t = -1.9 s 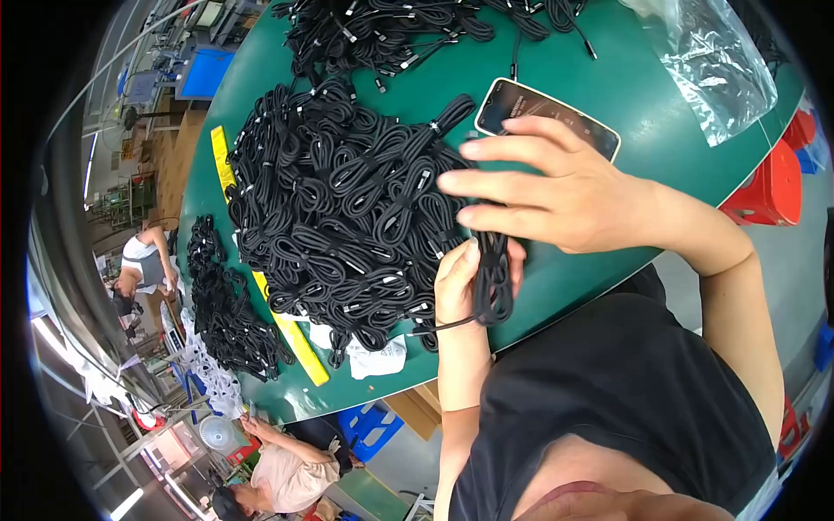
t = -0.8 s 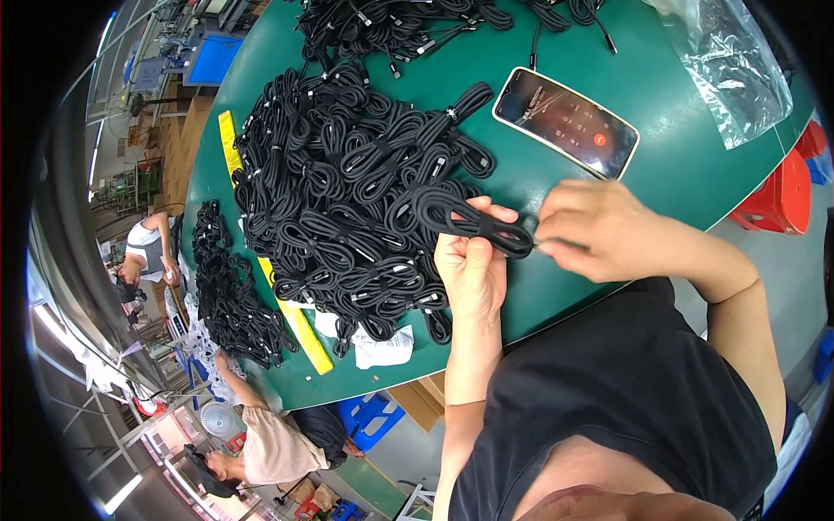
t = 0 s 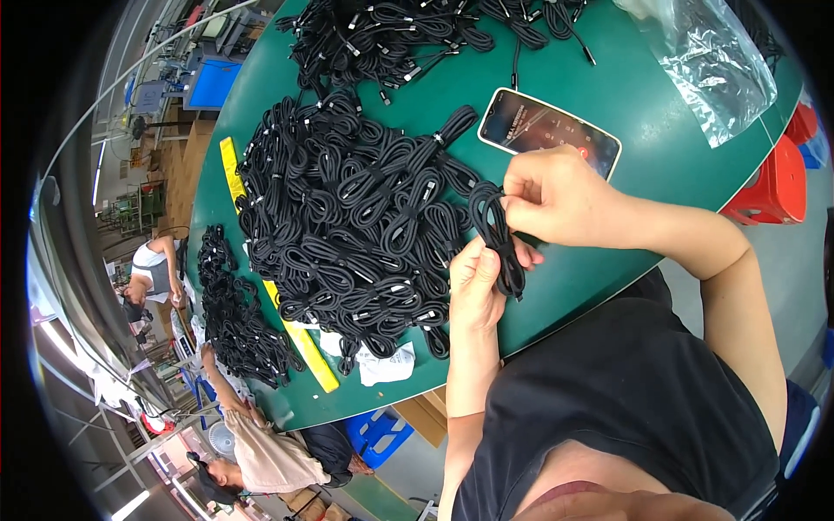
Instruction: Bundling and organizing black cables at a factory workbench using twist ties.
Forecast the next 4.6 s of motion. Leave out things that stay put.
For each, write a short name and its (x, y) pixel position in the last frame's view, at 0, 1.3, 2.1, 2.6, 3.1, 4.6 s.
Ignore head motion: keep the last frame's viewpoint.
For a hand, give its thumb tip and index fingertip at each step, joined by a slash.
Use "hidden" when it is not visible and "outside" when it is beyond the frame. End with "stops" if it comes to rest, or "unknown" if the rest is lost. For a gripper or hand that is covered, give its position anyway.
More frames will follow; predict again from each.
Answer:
coiled black cable: (496, 240) (496, 226) (457, 240) (475, 235) (469, 241) (513, 272)
left hand: (486, 257)/(515, 221) (507, 255)/(494, 211) (461, 259)/(460, 227) (484, 251)/(475, 216) (467, 253)/(469, 223) (472, 294)/(499, 236)
right hand: (511, 215)/(530, 221) (516, 188)/(525, 183) (532, 255)/(526, 236) (542, 260)/(545, 249) (534, 246)/(531, 233) (529, 230)/(537, 225)

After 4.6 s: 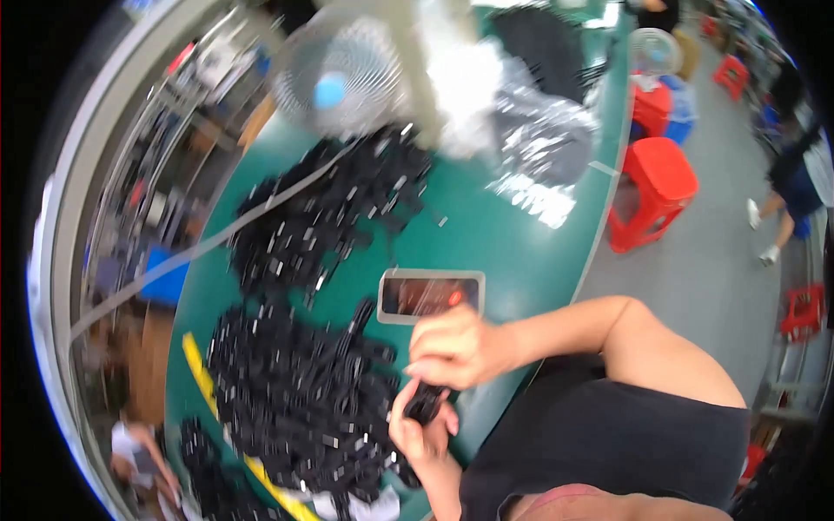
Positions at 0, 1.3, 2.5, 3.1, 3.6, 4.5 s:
smartphone in pale case: (431, 296) (431, 296) (431, 296) (425, 290) (472, 242) (472, 242)
coiled black cable: hidden hidden (350, 340) (372, 403) (402, 403) (438, 390)
left hand: (404, 423)/(414, 379) (325, 409)/(319, 380) (382, 388)/(326, 391) (381, 418)/(380, 393) (394, 421)/(409, 388) (445, 404)/(431, 377)
right hand: (418, 368)/(424, 362) (369, 237)/(364, 224) (348, 302)/(359, 306) (430, 303)/(404, 259) (450, 390)/(415, 374) (473, 386)/(473, 378)

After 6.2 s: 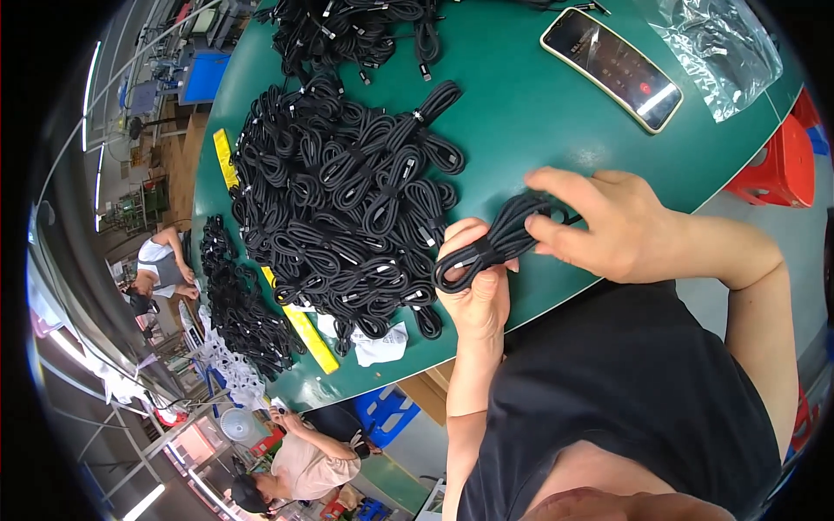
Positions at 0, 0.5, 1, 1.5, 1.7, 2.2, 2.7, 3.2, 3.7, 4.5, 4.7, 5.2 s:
coiled black cable: (495, 245) (504, 268) (504, 259) (502, 252) (497, 249) (494, 245) (505, 216) (539, 186) (531, 203) hidden hidden hidden
coiled black cable: hidden hidden hidden hidden hidden hidden hidden hidden hidden (464, 51) (475, 174) (441, 200)
coiled black cable with loose ends: hidden hidden hidden hidden hidden hidden hidden hidden hidden (507, 3) (527, 69) (527, 69)
left hand: (493, 279)/(473, 225) (519, 294)/(500, 246) (514, 280)/(500, 239) (521, 269)/(511, 233) (510, 265)/(506, 230) (513, 264)/(500, 223) (473, 249)/(466, 194) (505, 207)/(497, 164) (499, 211)/(516, 189) (416, 215)/(441, 186) (455, 178)/(479, 145) (439, 215)/(425, 173)
right hand: (569, 241)/(552, 222) (557, 276)/(563, 262) (566, 264)/(568, 255) (555, 266)/(559, 257) (552, 261)/(556, 250) (548, 264)/(543, 247) (546, 234)/(519, 172) (567, 181)/(555, 157) (547, 179)/(562, 172) (483, 70)/(444, 47) (521, 199)/(480, 207) (520, 256)/(522, 225)

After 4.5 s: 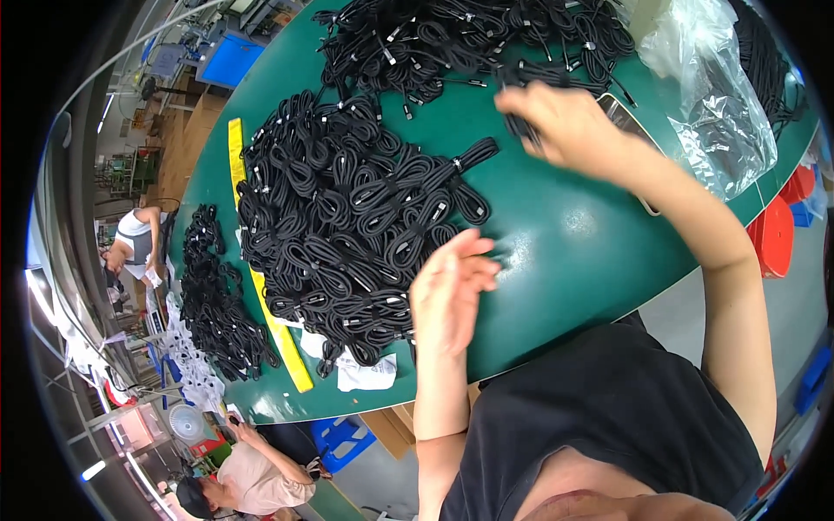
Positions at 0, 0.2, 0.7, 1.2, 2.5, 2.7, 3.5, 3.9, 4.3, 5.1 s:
smartphone in pale case: (631, 141) (631, 141) (631, 141) (631, 141) (625, 145) (711, 80) hidden hidden hidden hidden
coiled black cable: (519, 115) (510, 230) (476, 247) (491, 256) (475, 270) (478, 266) (439, 305) (488, 312) (484, 299) (507, 299)
coiled black cable with loose ends: (558, 76) (558, 140) stops
left hand: (449, 256)/(471, 233) (493, 230)/(514, 203) (476, 261)/(464, 219) (507, 278)/(485, 244) (476, 281)/(472, 259) (479, 277)/(473, 259) (413, 314)/(442, 288) (446, 299)/(496, 288) (459, 298)/(493, 279) (493, 304)/(517, 288)
right hand: (528, 135)/(504, 107) (544, 258)/(514, 260) (533, 307)/(543, 280) (525, 290)/(531, 280) (633, 188)/(647, 131) (701, 174)/(738, 73) (183, 209)/(77, 186) (506, 314)/(465, 277) (512, 277)/(495, 249) (513, 263)/(497, 250)

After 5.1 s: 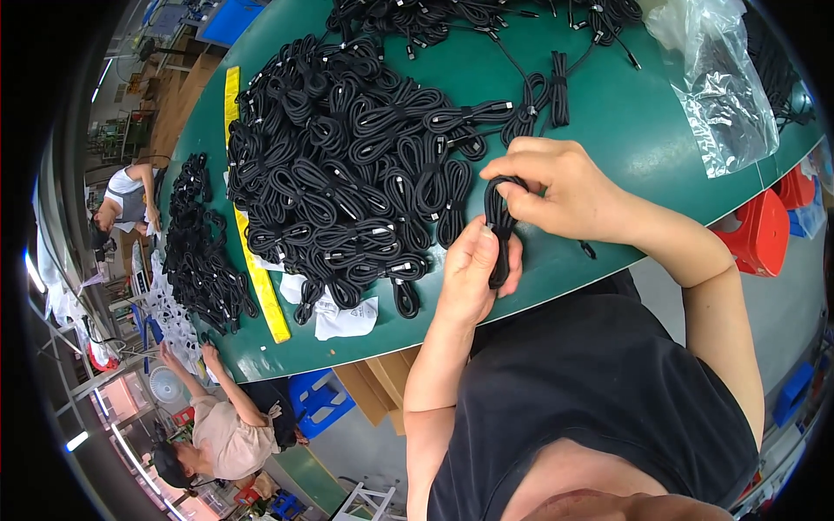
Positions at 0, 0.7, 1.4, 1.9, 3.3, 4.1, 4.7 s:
coiled black cable: (500, 228) (483, 212) (519, 274) (511, 245) (532, 222) (515, 223) (512, 233)
left hand: (486, 230)/(511, 222) (493, 223)/(492, 202) (513, 235)/(543, 259) (496, 232)/(537, 247) (511, 228)/(519, 214) (455, 211)/(495, 208) (466, 214)/(490, 217)
right hand: (508, 189)/(493, 174) (521, 204)/(520, 193) (555, 262)/(562, 248) (571, 227)/(577, 210) (560, 196)/(535, 178) (551, 209)/(528, 188) (542, 237)/(523, 220)

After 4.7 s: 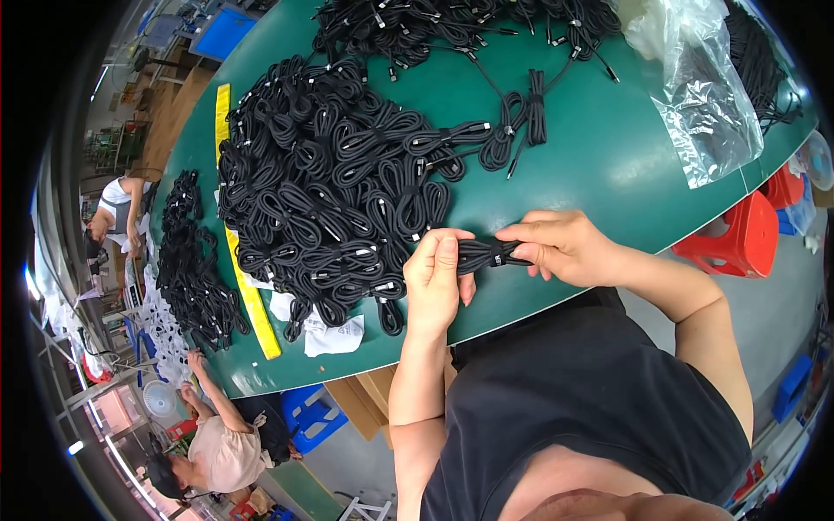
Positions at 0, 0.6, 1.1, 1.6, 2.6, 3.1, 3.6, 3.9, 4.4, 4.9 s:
coiled black cable: (503, 130) (494, 131) (457, 236) (464, 235) (511, 239) (490, 244) (473, 261) (484, 260) (469, 264) (492, 243)
left hand: (444, 236)/(468, 238) (396, 235)/(390, 217) (461, 243)/(463, 209) (475, 241)/(473, 211) (517, 263)/(489, 226) (464, 245)/(480, 243) (487, 279)/(483, 232) (505, 276)/(499, 243) (491, 276)/(487, 238) (422, 266)/(444, 231)
right hand: (519, 256)/(500, 240) (530, 121)/(522, 111) (521, 234)/(521, 220) (520, 248)/(517, 237) (528, 217)/(510, 205) (524, 233)/(499, 205) (516, 249)/(520, 247) (518, 260)/(523, 249) (511, 265)/(504, 247) (523, 234)/(509, 218)

